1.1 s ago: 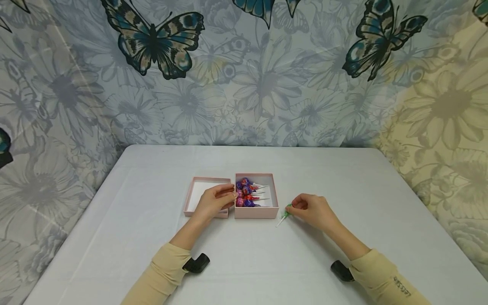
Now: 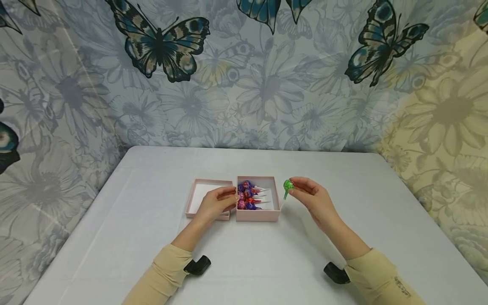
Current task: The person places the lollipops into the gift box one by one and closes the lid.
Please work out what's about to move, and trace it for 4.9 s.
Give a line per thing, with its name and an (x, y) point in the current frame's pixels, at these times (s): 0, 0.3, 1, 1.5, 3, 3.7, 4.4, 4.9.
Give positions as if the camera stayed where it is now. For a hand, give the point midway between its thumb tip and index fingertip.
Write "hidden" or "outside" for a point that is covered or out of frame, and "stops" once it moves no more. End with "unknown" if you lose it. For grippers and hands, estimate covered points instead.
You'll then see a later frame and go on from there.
green lollipop: (287, 186) (272, 185) (251, 199) (250, 198) (245, 197) (257, 197) stops
pink gift box: (258, 199) (258, 199) (258, 199) (258, 199) (258, 199) (270, 199) (276, 200) (276, 200)
left hand: (243, 193) (243, 193) (244, 193) (244, 192) (245, 193) (257, 192) (201, 182) (196, 194)
right hand: (296, 185) (280, 185) (254, 199) (253, 199) (284, 190) (295, 194) (250, 194) (237, 199)

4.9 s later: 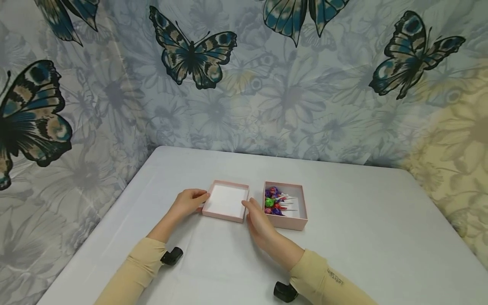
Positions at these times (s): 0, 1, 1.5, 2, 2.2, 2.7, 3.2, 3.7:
pink box lid: (226, 202) (240, 202) (259, 209) (278, 225) (279, 230) (282, 229) (288, 196) (287, 199)
left hand: (214, 194) (224, 201) (242, 210) (256, 225) (257, 228) (259, 217) (274, 193) (274, 195)
right hand: (253, 202) (269, 208) (300, 212) (309, 223) (308, 222) (308, 221) (315, 200) (311, 200)

